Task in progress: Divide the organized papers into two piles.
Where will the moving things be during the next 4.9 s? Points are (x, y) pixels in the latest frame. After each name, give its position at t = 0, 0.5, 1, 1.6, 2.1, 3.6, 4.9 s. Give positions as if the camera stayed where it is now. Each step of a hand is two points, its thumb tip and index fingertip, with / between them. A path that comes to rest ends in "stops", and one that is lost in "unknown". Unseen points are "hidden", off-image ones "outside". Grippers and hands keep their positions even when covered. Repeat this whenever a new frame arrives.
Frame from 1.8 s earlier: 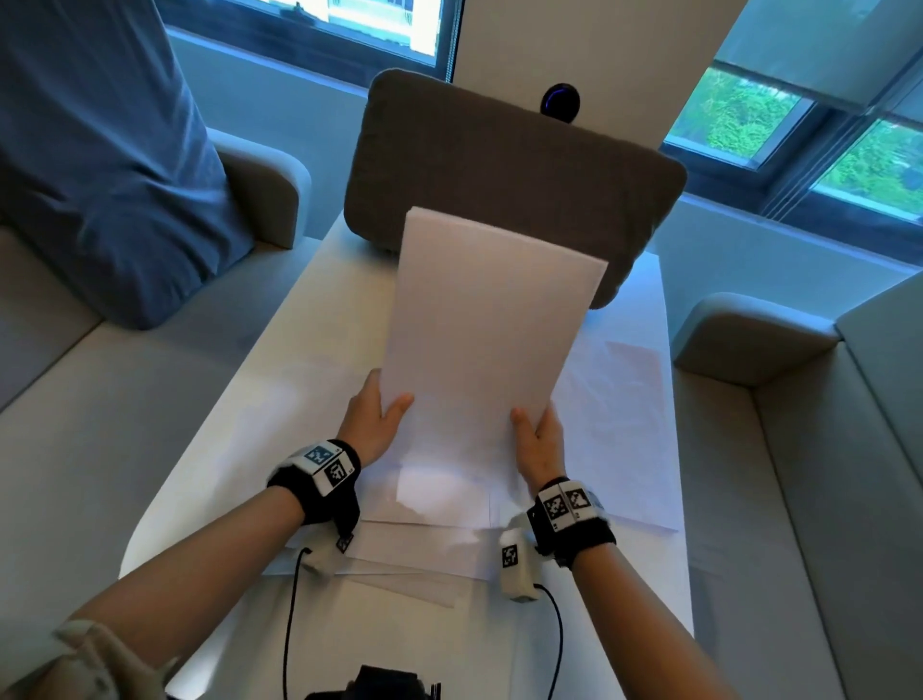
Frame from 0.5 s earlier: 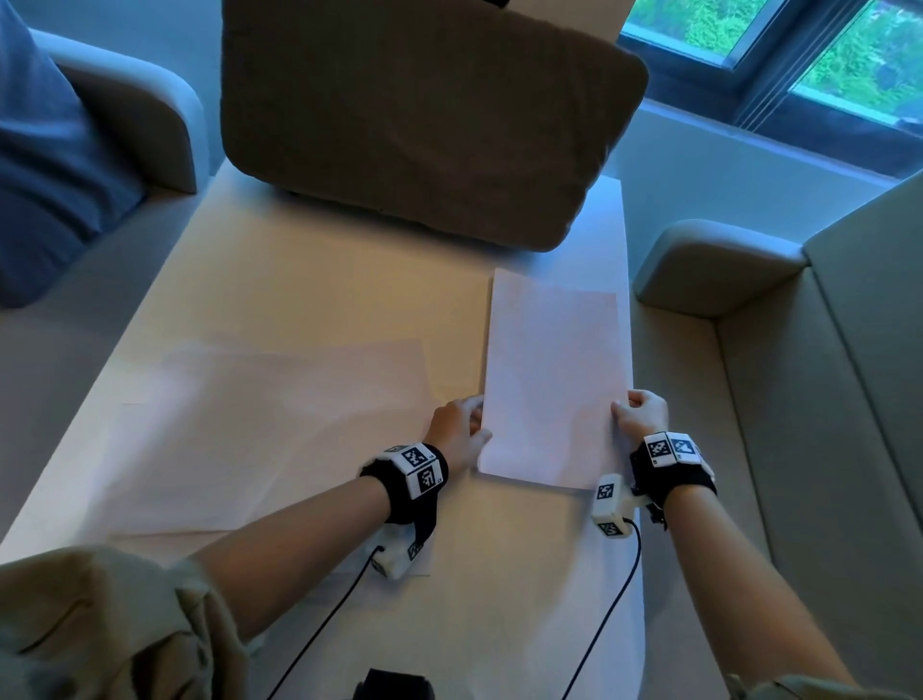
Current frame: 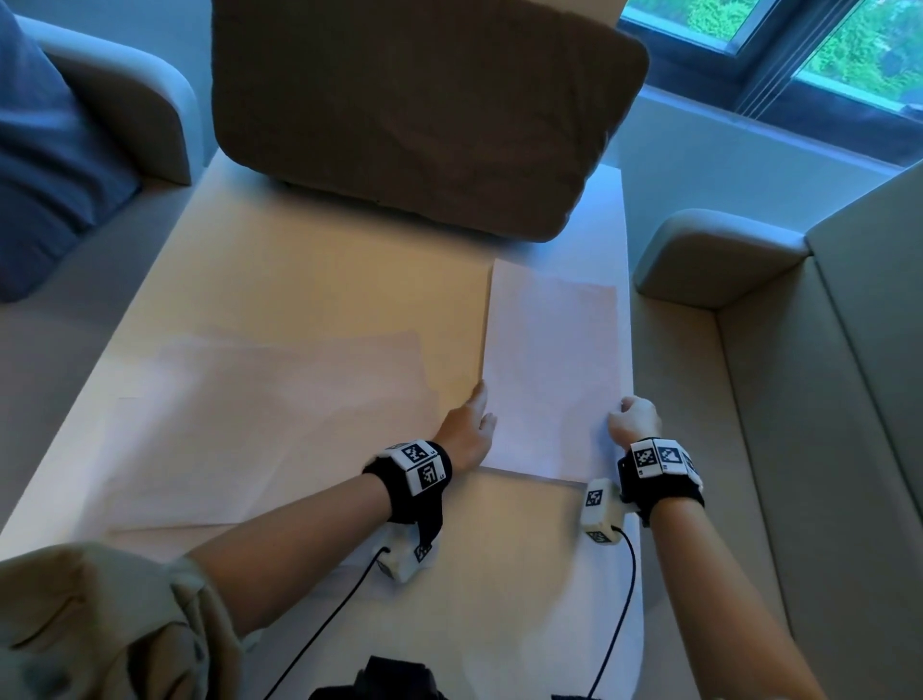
stack of white paper: (551, 371) (553, 374) (554, 379) (551, 417) stops
stack of white paper: (277, 421) (277, 421) (277, 421) (277, 421) (277, 421) (267, 433) (351, 482)
left hand: (491, 412)/(479, 379) (494, 428)/(474, 393) (489, 431)/(475, 396) (432, 437)/(447, 418) (344, 529)/(360, 460) (339, 517)/(358, 460) (168, 483)/(152, 454)
right hand: (618, 421)/(612, 422) (620, 437)/(626, 439) (629, 455)/(626, 459) (601, 452)/(607, 440) (448, 491)/(453, 492) (381, 445)/(420, 406) (464, 503)/(495, 507)

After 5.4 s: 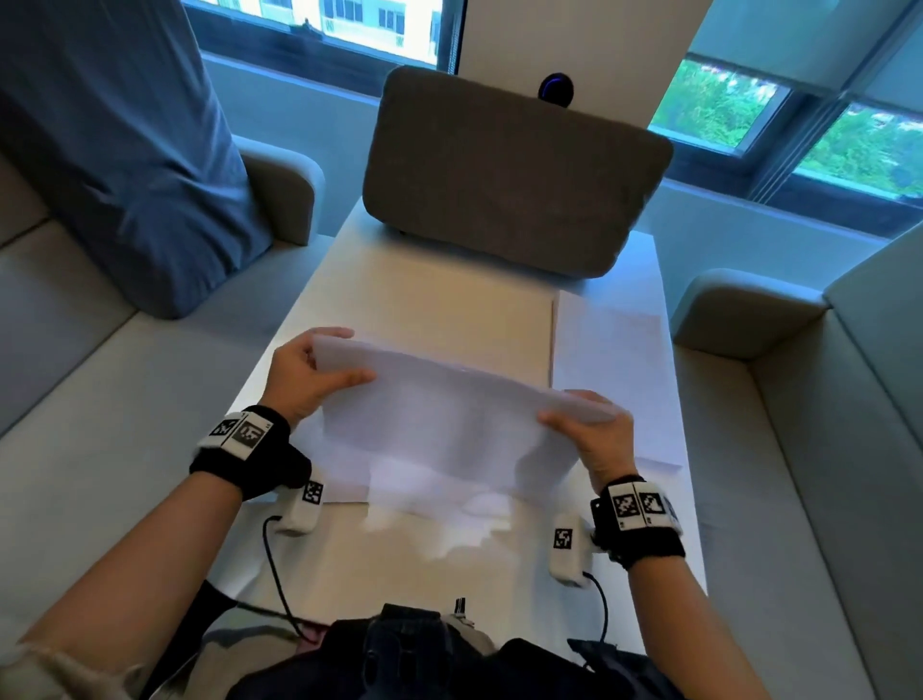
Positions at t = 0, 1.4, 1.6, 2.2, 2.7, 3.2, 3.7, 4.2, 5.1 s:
stack of white paper: (450, 421) (439, 325) (470, 318) (469, 338) (487, 332) (610, 335) (640, 359) (633, 357) (634, 353)
left hand: (375, 376)/(357, 344) (443, 271)/(428, 247) (425, 240)/(411, 192) (454, 281)/(433, 245) (456, 342)/(438, 318) (542, 343)/(530, 344) (574, 363)/(570, 360) (572, 365)/(567, 364) (559, 378)/(545, 383)
right hand: (541, 415)/(562, 400) (496, 321)/(507, 334) (516, 323)/(521, 327) (509, 335)/(534, 322) (516, 380)/(523, 375) (655, 357)/(646, 351) (673, 382)/(662, 378) (660, 384)/(656, 385) (669, 401)/(671, 402)

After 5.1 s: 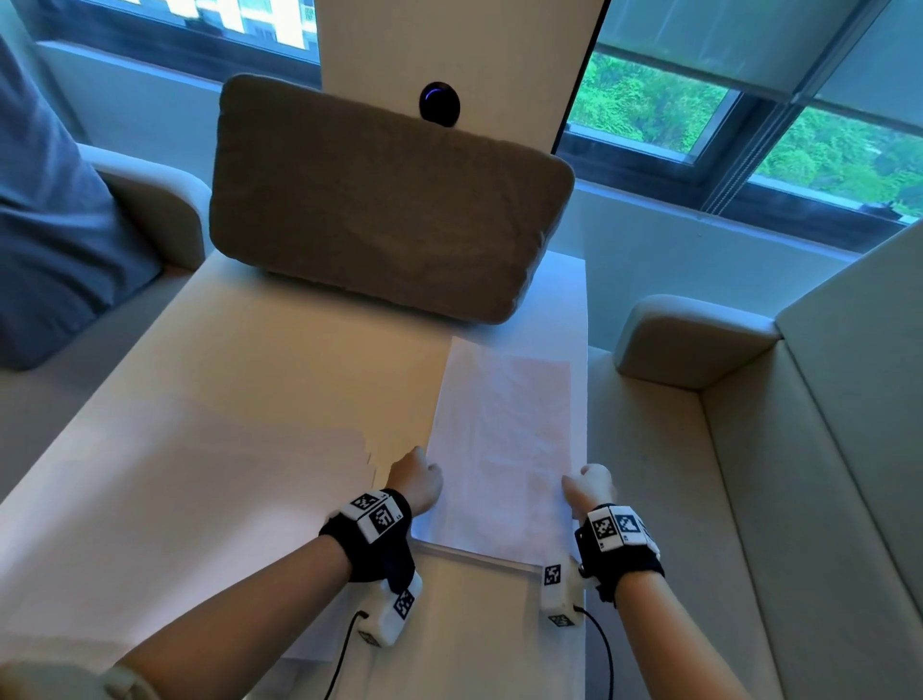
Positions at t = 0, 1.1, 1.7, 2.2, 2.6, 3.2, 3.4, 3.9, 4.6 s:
stack of white paper: (499, 450) (474, 494) stops
bundle of white paper sheets: (202, 512) (202, 512) (188, 568) (365, 460) (416, 417) (423, 406) (440, 384) (150, 477) (102, 695)
left hand: (429, 465)/(419, 465) (304, 525)/(328, 451) (328, 524)/(339, 509) (279, 428)/(273, 360) (284, 509)/(323, 408) (296, 477)/(301, 439) (285, 431)/(270, 414) (306, 387)/(305, 377) (249, 424)/(218, 381)
right hand: (569, 483)/(571, 484) (477, 533)/(482, 522) (350, 560)/(374, 516) (519, 469)/(515, 474) (555, 468)/(558, 471) (572, 464)/(571, 470) (585, 436)/(586, 434) (415, 380)/(414, 390) (424, 516)/(477, 452)

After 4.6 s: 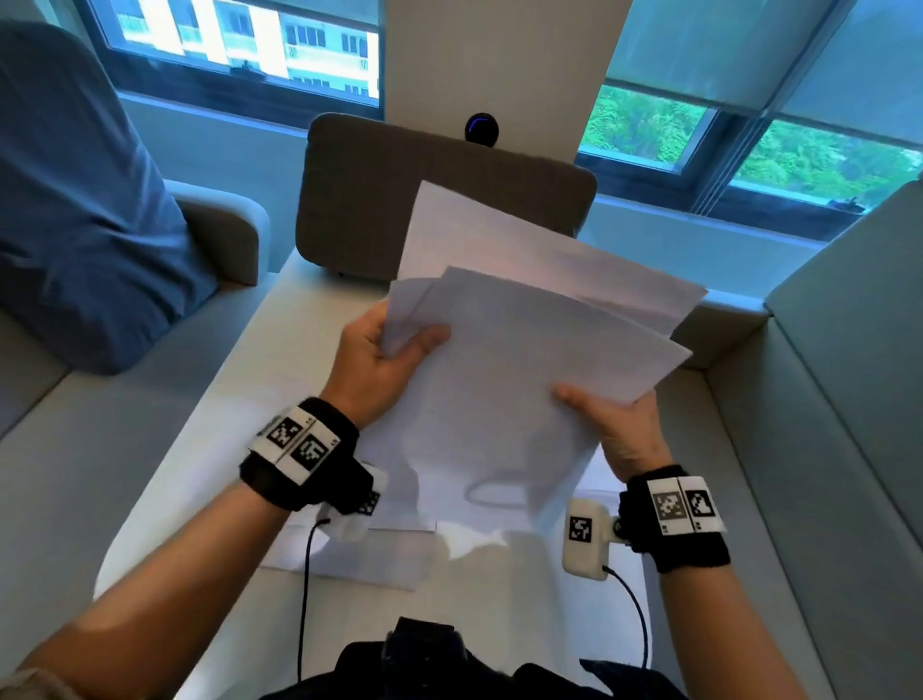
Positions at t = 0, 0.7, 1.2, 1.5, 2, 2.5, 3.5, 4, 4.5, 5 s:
bundle of white paper sheets: (512, 375) (556, 450) (554, 454) (555, 461) (568, 475) (574, 480) (561, 478) (566, 478) (569, 471) (524, 481)
left hand: (440, 336)/(430, 304) (547, 435)/(511, 371) (546, 444)/(508, 389) (532, 459)/(507, 430) (545, 439)/(522, 427) (538, 420)/(508, 370) (539, 425)/(524, 401) (529, 413)/(523, 415) (579, 420)/(560, 364) (571, 391)/(564, 380)
right hand: (554, 393)/(578, 358) (610, 423)/(631, 408) (602, 447)/(624, 427) (622, 441)/(619, 439) (691, 433)/(661, 419) (701, 420)/(700, 385) (661, 415)/(660, 406) (647, 425)/(680, 429) (614, 462)/(639, 446) (558, 460)/(585, 480)

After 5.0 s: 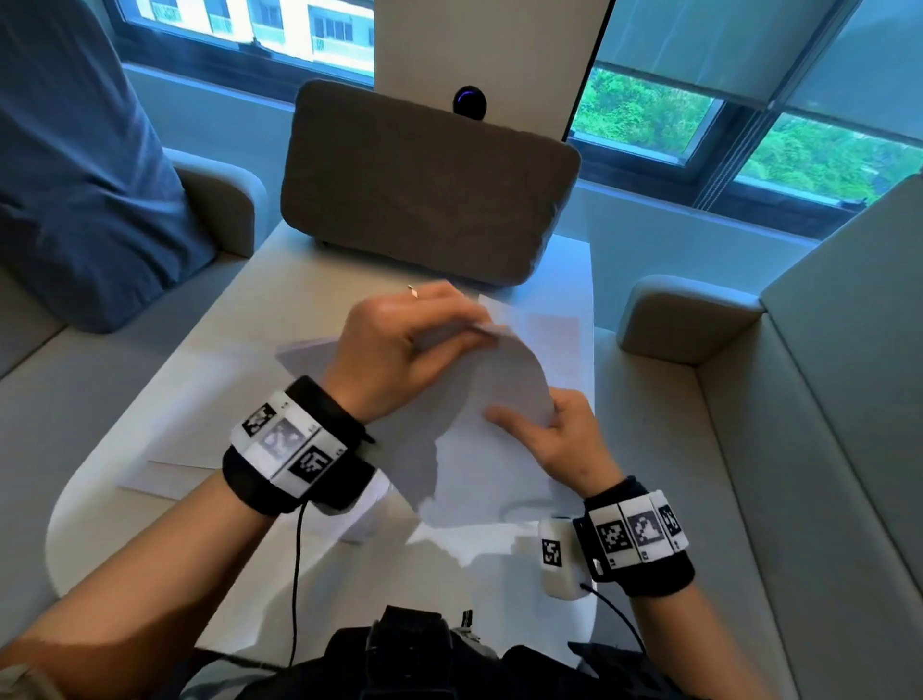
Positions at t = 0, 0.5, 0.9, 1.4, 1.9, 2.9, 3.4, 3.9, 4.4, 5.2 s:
bundle of white paper sheets: (454, 426) (478, 439) (470, 406) (513, 379) (510, 422) (525, 377) (519, 377) (518, 375) (523, 371) (510, 375)
left hand: (484, 322)/(483, 315) (421, 365)/(419, 259) (453, 362)/(457, 364) (460, 394)/(450, 380) (463, 440)/(453, 418) (471, 391)/(467, 379) (470, 391)/(466, 377) (455, 386)/(461, 391) (462, 396)/(458, 401) (336, 419)/(344, 412)
right hand: (490, 408)/(514, 427) (541, 414)/(537, 413) (553, 369)/(592, 317) (540, 422)/(564, 397) (521, 459)/(544, 437) (574, 377)/(568, 377) (572, 378)/(573, 378) (587, 392)/(587, 389) (581, 416)/(579, 418) (476, 451)/(473, 448)

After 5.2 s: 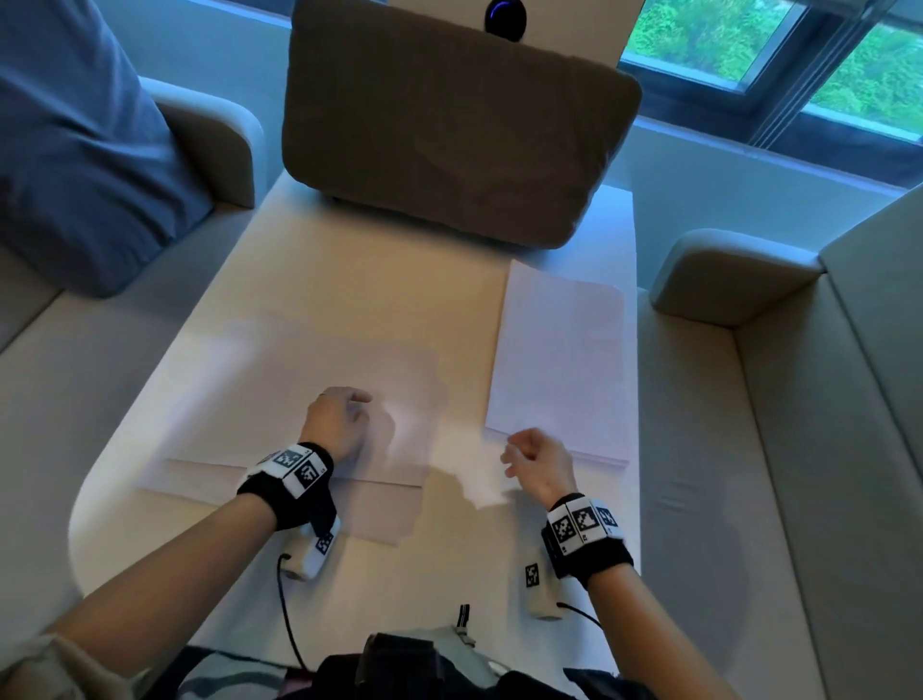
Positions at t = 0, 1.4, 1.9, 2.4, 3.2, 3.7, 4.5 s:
loose white paper sheets: (303, 419) (311, 425) (307, 423) (318, 419) (308, 374) (306, 386) (287, 391)
left hand: (361, 410)/(368, 401) (240, 430)/(212, 398) (243, 430)/(222, 398) (244, 391)/(234, 388) (212, 364)/(193, 336) (217, 364)/(214, 324) (241, 342)/(217, 322)
right hand: (514, 446)/(510, 442) (389, 443)/(410, 449) (399, 450)/(403, 442) (388, 441)/(435, 429) (413, 385)/(431, 364) (391, 389)/(431, 372) (279, 363)/(303, 299)

